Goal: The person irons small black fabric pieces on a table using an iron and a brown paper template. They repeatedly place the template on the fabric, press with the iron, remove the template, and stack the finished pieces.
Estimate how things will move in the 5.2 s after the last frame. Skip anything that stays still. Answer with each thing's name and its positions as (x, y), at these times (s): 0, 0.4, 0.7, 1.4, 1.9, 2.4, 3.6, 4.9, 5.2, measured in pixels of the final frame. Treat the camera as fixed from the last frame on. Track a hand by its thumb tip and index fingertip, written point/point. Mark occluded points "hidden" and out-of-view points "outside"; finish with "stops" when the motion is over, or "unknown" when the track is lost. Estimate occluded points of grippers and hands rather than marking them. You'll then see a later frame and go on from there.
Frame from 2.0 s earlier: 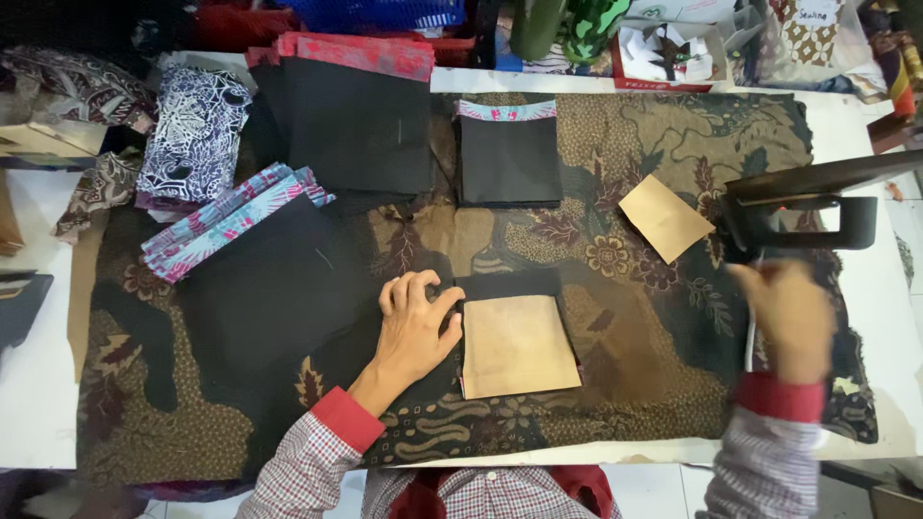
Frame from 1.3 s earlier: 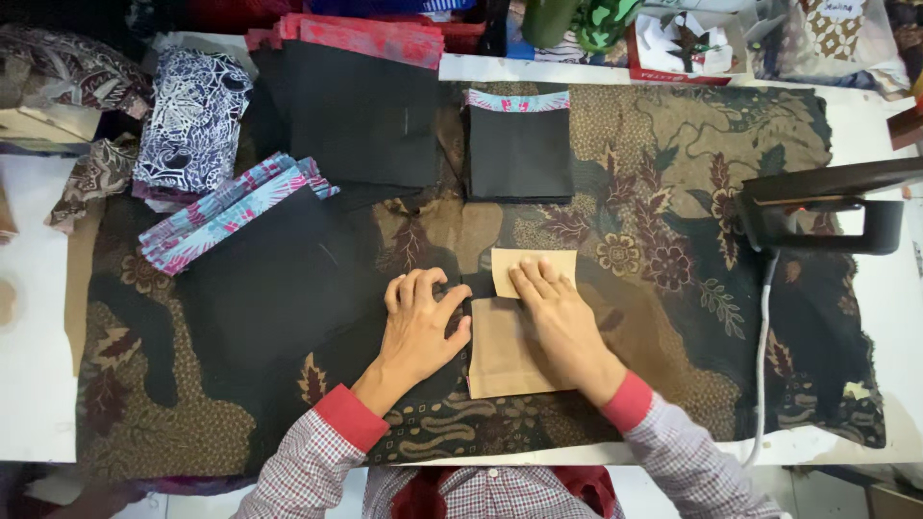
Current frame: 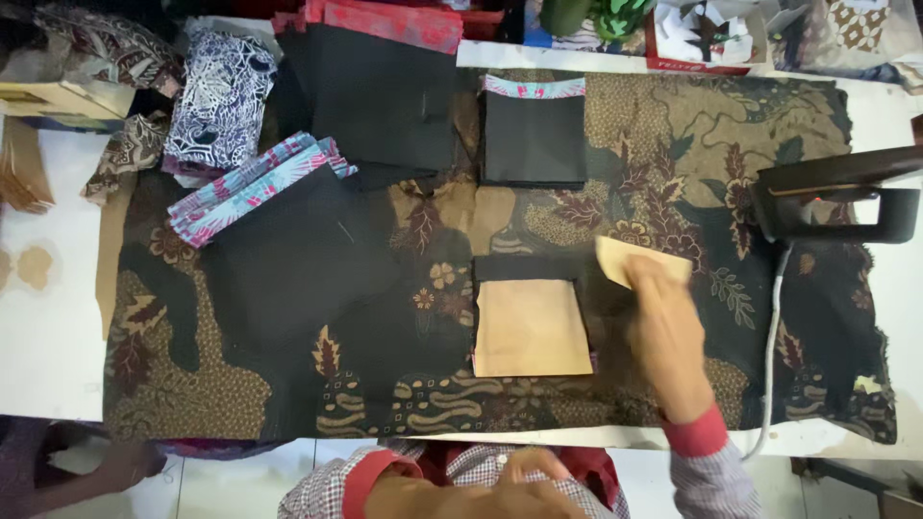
clothes iron: (842, 198) (842, 198) (842, 198) (842, 198) (842, 198) (842, 198) (850, 202) (656, 314) (650, 308)
small brown paper card: (643, 265) (693, 278) stops
large square brown paper template: (531, 327) (530, 328) (530, 332) (613, 337) stops
black fabric piece with floral trim: (526, 268) (526, 268) (526, 268) (526, 268) (567, 313) (574, 310) (547, 291) (513, 280) (511, 275)
left hand: (506, 512)/(554, 501) (519, 505)/(550, 479) outside/(603, 501) (472, 371)/(470, 361) (470, 382)/(485, 369) (508, 348)/(504, 341) (477, 262)/(469, 265) (453, 254)/(440, 258) (453, 255)/(441, 259)
right hand: (636, 301)/(634, 255) (566, 378)/(554, 346) (586, 387)/(570, 362) (623, 363)/(625, 343) (597, 381)/(584, 354) (575, 382)/(583, 354) (822, 221)/(876, 213) (600, 320)/(644, 323) (592, 313)/(631, 313)

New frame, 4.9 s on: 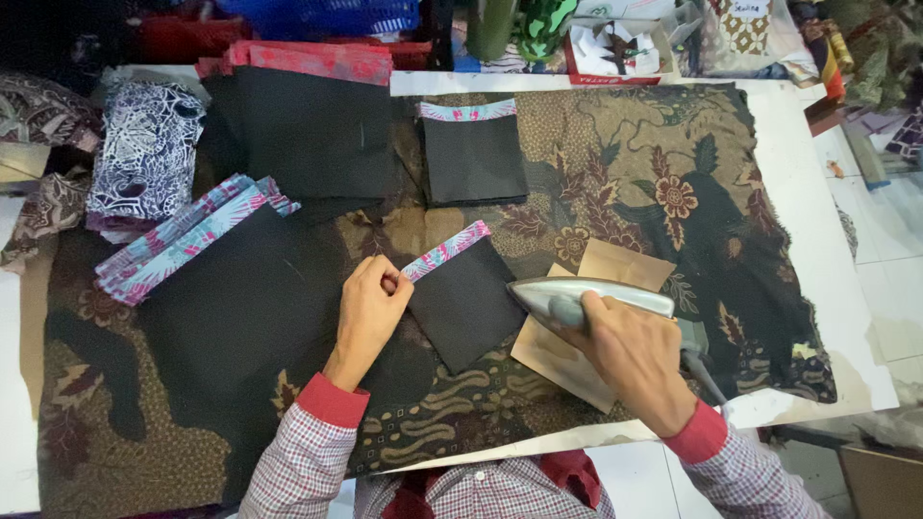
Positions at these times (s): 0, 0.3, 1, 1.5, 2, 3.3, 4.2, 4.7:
clothes iron: (606, 311) (600, 306) (730, 188) (724, 148) stops
black fabric piece with floral trim: (464, 297) (463, 294) (467, 294) (467, 290) (472, 266) (471, 150) (471, 130) (471, 129)
left hand: (406, 276)/(393, 282) (406, 277)/(395, 283) (406, 273)/(394, 279) (410, 268)/(397, 275) (415, 238)/(408, 242) (429, 82)/(421, 80) (476, 171)/(472, 157) (446, 161)/(448, 155)
right hand: (555, 324)/(596, 321) (547, 318)/(584, 313) (731, 183)/(753, 190) (671, 228)/(685, 227) (495, 203)/(495, 207) (516, 85)/(527, 89) (526, 143)/(518, 145) (536, 160)/(532, 149)

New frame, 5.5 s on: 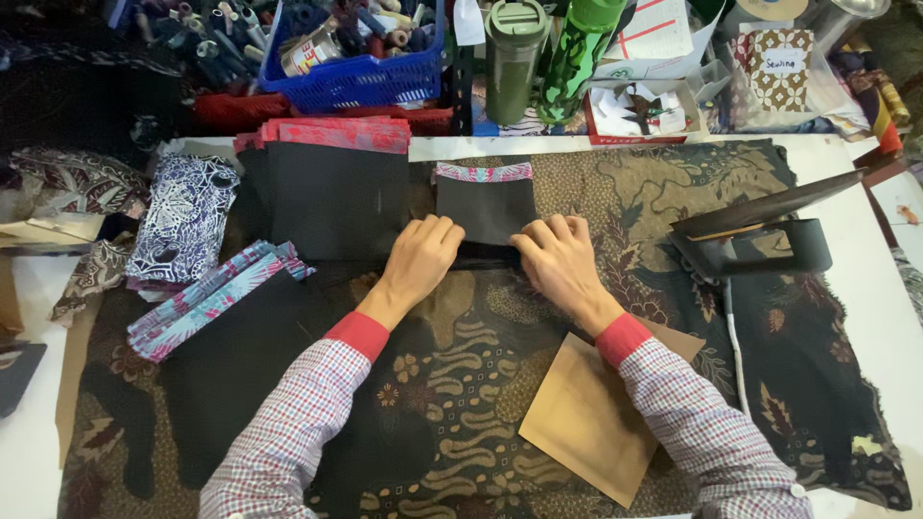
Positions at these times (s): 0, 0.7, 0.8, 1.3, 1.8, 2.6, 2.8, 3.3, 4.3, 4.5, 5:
small brown paper card: (672, 345) (672, 345) (672, 345) (655, 317) (684, 296) (667, 313) stops
large square brown paper template: (594, 418) (594, 418) (596, 410) (640, 351) (654, 341) (673, 371) (560, 367) (486, 401) stops
black fabric piece with floral trim: (242, 356) (242, 356) (242, 356) (248, 371) (347, 330) (485, 390) stops
left hand: (453, 244)/(455, 240) (412, 286)/(423, 269) (375, 292)/(382, 277) (221, 304)/(212, 299) (306, 304)/(306, 293) (505, 475)/(513, 454) (518, 485)/(517, 465) (440, 446)/(416, 374) (441, 466)/(427, 384) stops
right hand: (520, 254)/(514, 239) (553, 326)/(546, 290) (544, 406)/(543, 346) (581, 387)/(578, 335) (660, 387)/(697, 314) (723, 324)/(715, 307) (561, 317)/(531, 294) (443, 369)/(423, 333) (529, 446)/(523, 411) stops

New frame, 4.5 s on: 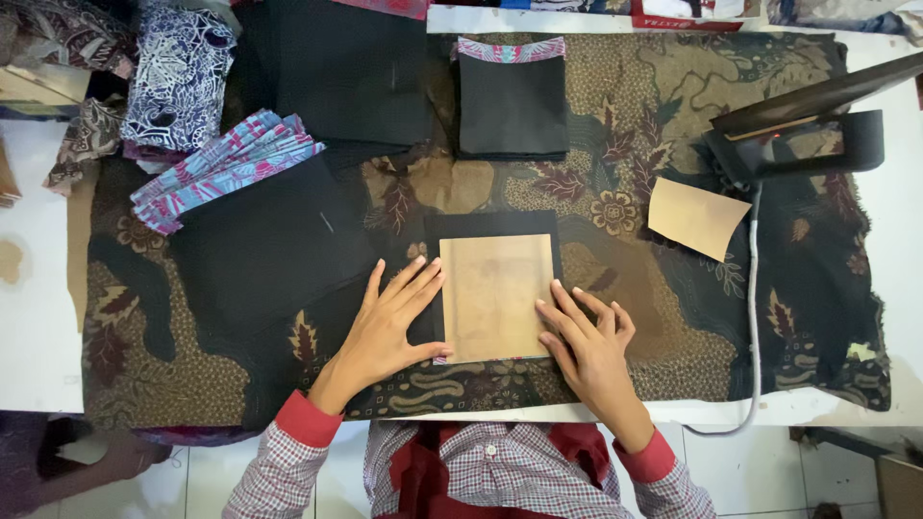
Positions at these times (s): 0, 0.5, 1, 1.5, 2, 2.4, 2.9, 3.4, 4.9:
clothes iron: (802, 131) (802, 131) (802, 131) (802, 131) (802, 131) (802, 131) (802, 131) (802, 131) (643, 371)
left hand: (452, 355)/(443, 273) (452, 353)/(443, 275) (453, 354)/(444, 273) (454, 352)/(445, 272) (455, 352)/(445, 274) (461, 354)/(454, 280) (518, 350)/(555, 294) (526, 341)/(587, 312) (529, 347)/(568, 316)
right hand: (543, 337)/(540, 303) (542, 339)/(538, 307) (555, 335)/(540, 307) (556, 337)/(542, 306) (555, 337)/(541, 306) (557, 338)/(543, 307) (567, 352)/(600, 312) (565, 354)/(575, 341) (644, 373)/(641, 335)

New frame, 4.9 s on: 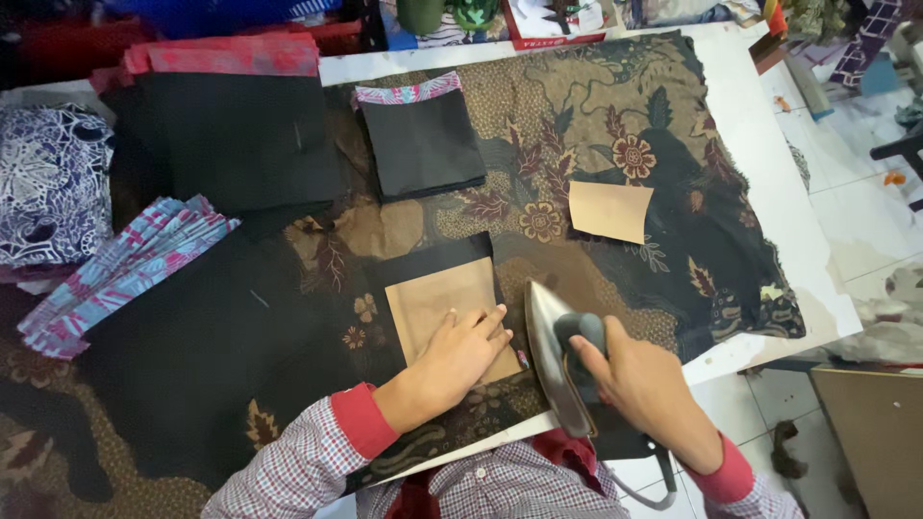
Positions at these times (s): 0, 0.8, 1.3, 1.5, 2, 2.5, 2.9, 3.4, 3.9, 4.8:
clothes iron: (584, 363) (539, 332) (521, 303) (521, 306) (577, 357) (717, 151) (700, 154) stops
small brown paper card: (609, 212) (609, 212) (609, 212) (609, 212) (609, 212) (609, 212) (608, 198) (524, 289) (472, 244) (554, 186)
left hand: (479, 369)/(507, 329) (461, 368)/(472, 293) (466, 368)/(469, 301) (466, 369)/(473, 281) (459, 366)/(484, 273) (459, 362)/(483, 269) (459, 360)/(483, 268) (458, 364)/(479, 266) (454, 371)/(459, 254) (350, 360)/(348, 340)
right hand: (585, 363)/(574, 330) (529, 304)/(562, 308) (507, 273)/(540, 273) (511, 280)/(543, 278) (569, 342)/(594, 325) (736, 170)/(756, 155) (594, 243)/(608, 196) (543, 319)/(500, 294) (486, 263)/(452, 246) (432, 374)/(397, 316)

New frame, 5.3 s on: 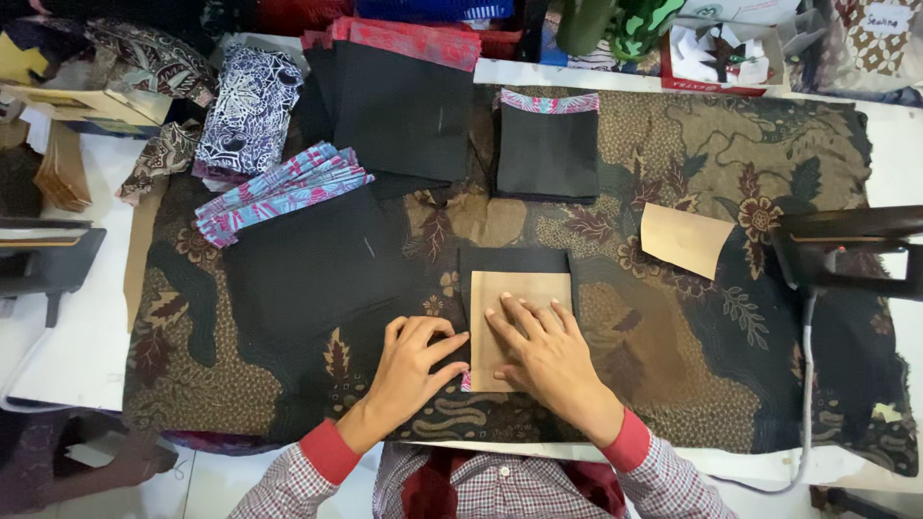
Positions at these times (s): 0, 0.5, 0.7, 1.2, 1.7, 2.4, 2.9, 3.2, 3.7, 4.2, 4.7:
clothes iron: (857, 252) (857, 252) (857, 252) (866, 247) (715, 353) (529, 438) (508, 416) (505, 403) (508, 380) (506, 364) (506, 334)
left hand: (465, 369)/(465, 337) (477, 379)/(480, 321) (475, 376)/(482, 321) (479, 378)/(486, 323) (474, 378)/(482, 323) (475, 365)/(479, 323) (477, 315)/(477, 318) (467, 306)/(478, 315) (486, 297)/(488, 300) (486, 267)/(483, 270) (489, 227)/(499, 223)
right hand: (503, 374)/(491, 311) (501, 370)/(495, 309) (517, 357)/(519, 310) (810, 288)/(894, 291) (739, 353)/(745, 335) (508, 457)/(539, 435) (494, 418)/(527, 405) (494, 403)/(525, 391) (496, 375)/(526, 368) (493, 359)/(523, 354) (491, 314)/(521, 314)

